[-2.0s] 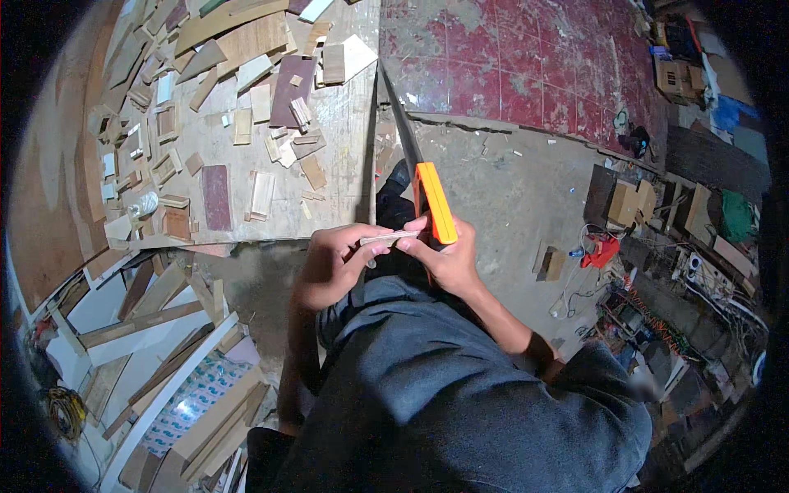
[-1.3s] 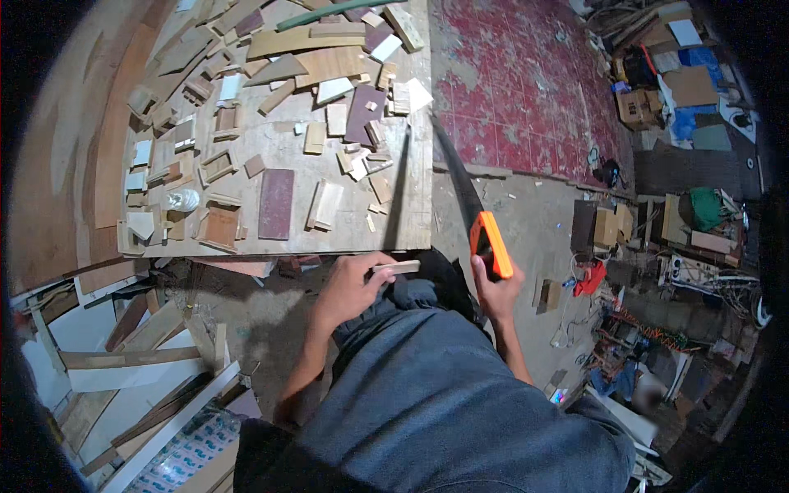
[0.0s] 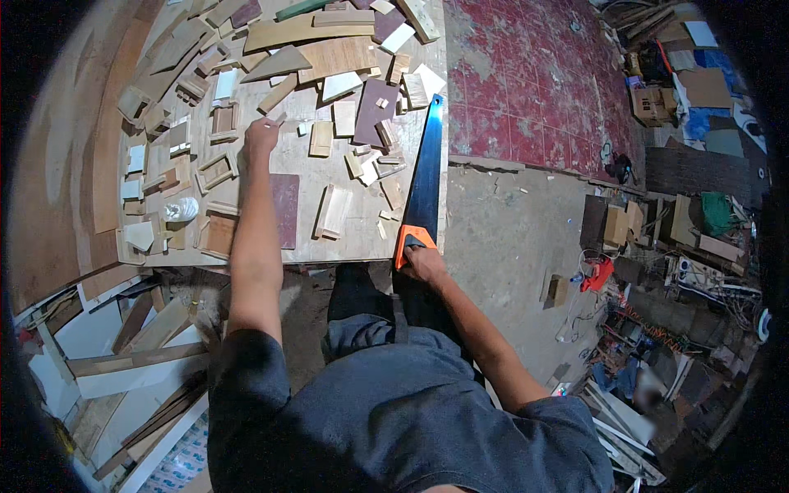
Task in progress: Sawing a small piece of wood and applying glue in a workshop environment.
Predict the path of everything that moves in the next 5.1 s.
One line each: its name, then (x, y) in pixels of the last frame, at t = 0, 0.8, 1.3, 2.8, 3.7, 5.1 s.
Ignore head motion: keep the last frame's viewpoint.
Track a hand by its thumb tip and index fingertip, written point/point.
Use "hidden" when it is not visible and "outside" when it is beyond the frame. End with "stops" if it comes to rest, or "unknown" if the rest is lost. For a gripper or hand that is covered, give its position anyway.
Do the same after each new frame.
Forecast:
small wood block: hidden (384, 250) (332, 235) stops
small wood block: hidden hidden hidden hidden (357, 160) (349, 191)
left hand: (275, 124)/(275, 123) (314, 274)/(314, 269) (317, 302)/(315, 300) (310, 321)/(308, 319) (315, 315)/(314, 312) (339, 234)/(338, 238)
right hand: (403, 271)/(411, 256) (382, 242)/(393, 234) (342, 244)/(350, 231) (355, 172)/(361, 169) (358, 164)/(366, 154) (358, 195)/(359, 187)

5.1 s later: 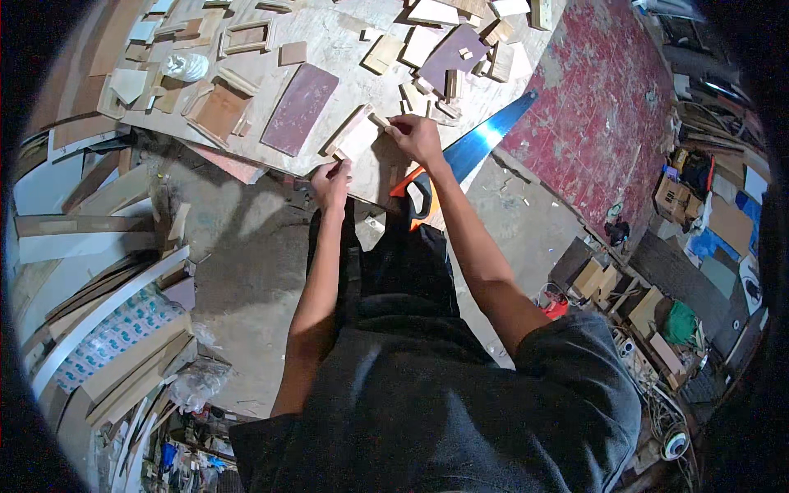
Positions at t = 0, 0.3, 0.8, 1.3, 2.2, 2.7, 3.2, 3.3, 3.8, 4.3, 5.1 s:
right hand: (389, 129)/(393, 121) (389, 124)/(391, 119) (399, 117)/(396, 111) (392, 131)/(394, 120) (388, 133)/(392, 124) (388, 133)/(393, 122) (391, 133)/(394, 125) (390, 132)/(393, 123) (383, 132)/(388, 121) (384, 131)/(389, 120) (387, 127)/(388, 119)

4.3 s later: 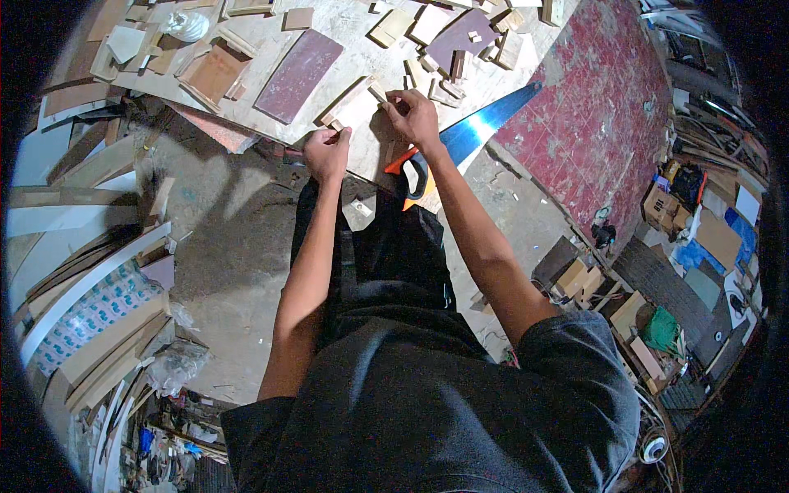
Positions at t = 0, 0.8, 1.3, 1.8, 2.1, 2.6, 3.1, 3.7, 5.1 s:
small wood block: (377, 92) (379, 91) (377, 91) (377, 92) (377, 92) (389, 90) (414, 139) stops
right hand: (385, 105)/(390, 96) (389, 101)/(390, 95) (388, 102)/(389, 97) (389, 102)/(390, 97) (389, 101)/(390, 98) (403, 102)/(407, 99) (427, 142)/(430, 137) (420, 156)/(424, 147) (433, 166)/(433, 159)

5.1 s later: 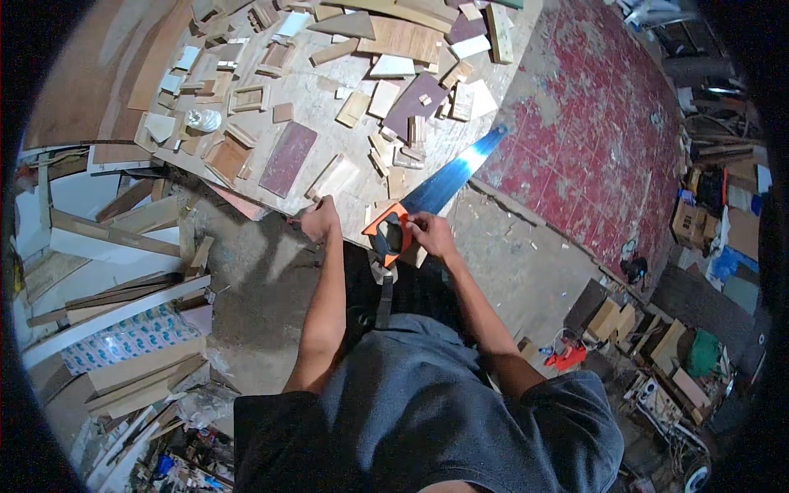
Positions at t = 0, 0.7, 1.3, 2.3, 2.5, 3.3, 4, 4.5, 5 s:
small wood block: (317, 201) (246, 239) (214, 245) (200, 236) (188, 236) (198, 254) (175, 278) (208, 293) (200, 281)
glue-coated applicator stick: hidden hidden (212, 114) (202, 105) (228, 136) (242, 233) (223, 260) (253, 260) (243, 259)
left hand: (328, 199)/(323, 206) (238, 240)/(251, 228) (206, 247)/(220, 238) (195, 240)/(200, 228) (184, 241)/(186, 228) (189, 257)/(195, 230) (169, 280)/(176, 248) (203, 293)/(206, 264) (192, 282)/(199, 253)
right hand: (409, 224)/(411, 218) (257, 142)/(262, 134) (213, 117)/(216, 107) (207, 98)/(215, 93) (240, 123)/(245, 123) (267, 221)/(267, 208) (239, 242)/(238, 233) (268, 237)/(268, 240) (259, 238)/(259, 238)

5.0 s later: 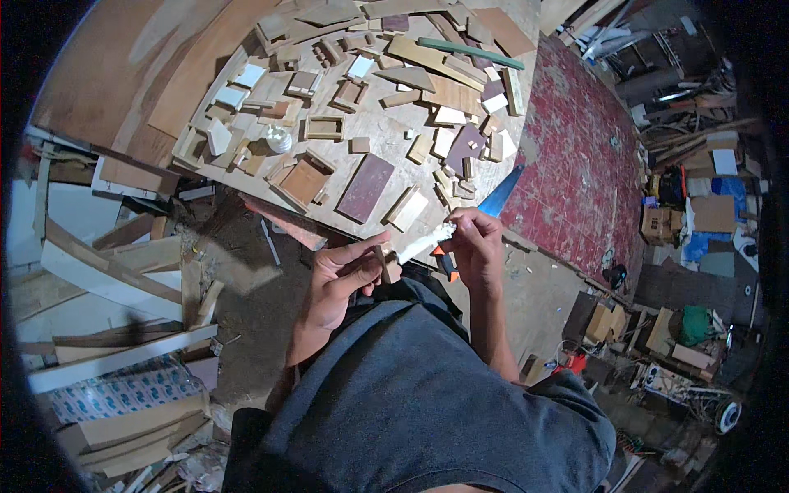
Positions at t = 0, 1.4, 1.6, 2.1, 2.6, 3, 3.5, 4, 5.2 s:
small wood block: (388, 263) (435, 242) (437, 240) (441, 234) (468, 257) (465, 253) (465, 249) (460, 250) (422, 246)
glue-coated applicator stick: (425, 243) (475, 227) (471, 236) (473, 233) (477, 240) (472, 251) (467, 246) (466, 233) (428, 241)
left hand: (377, 264)/(386, 234) (421, 230)/(440, 216) (422, 229)/(443, 215) (432, 225)/(446, 207) (459, 249)/(470, 224) (458, 250)/(466, 226) (457, 251)/(468, 223) (453, 246)/(462, 229) (408, 246)/(421, 233)
right hand: (457, 218)/(447, 221) (511, 248)/(517, 242) (508, 255)/(513, 251) (509, 254)/(515, 252) (510, 246)/(514, 237) (509, 248)/(513, 239) (502, 248)/(504, 239) (498, 243)/(501, 233) (468, 238)/(468, 229)

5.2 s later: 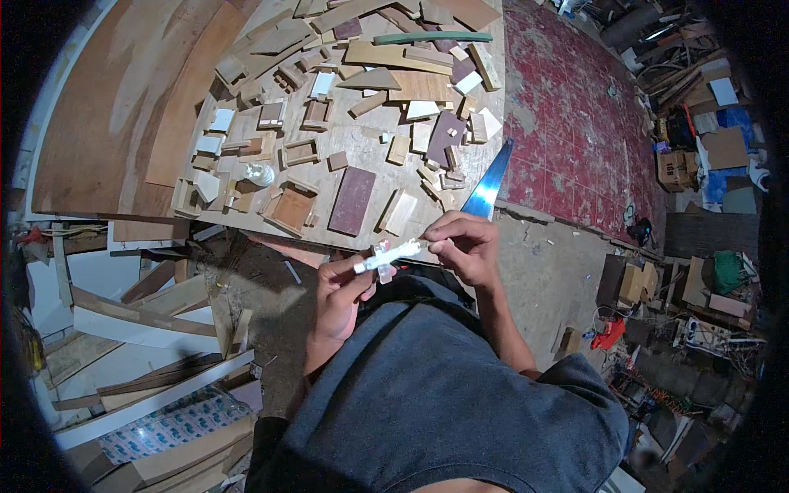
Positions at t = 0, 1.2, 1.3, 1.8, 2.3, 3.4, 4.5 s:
small wood block: (383, 263) (398, 243) (399, 242) (397, 246) (390, 246) (386, 256) (383, 244)
glue-coated applicator stick: (390, 256) (423, 229) (423, 228) (428, 233) (416, 228) (410, 228) (409, 238)
left hand: (369, 265)/(382, 249) (389, 252)/(397, 221) (390, 250)/(397, 221) (383, 255)/(395, 221) (380, 247)/(388, 223) (373, 254)/(381, 233) (368, 249)/(380, 230)
right hand: (431, 245)/(428, 236) (462, 207)/(453, 210) (465, 208)/(454, 212) (475, 213)/(461, 215) (460, 212)/(452, 214) (457, 210)/(448, 216) (453, 217)/(447, 222)

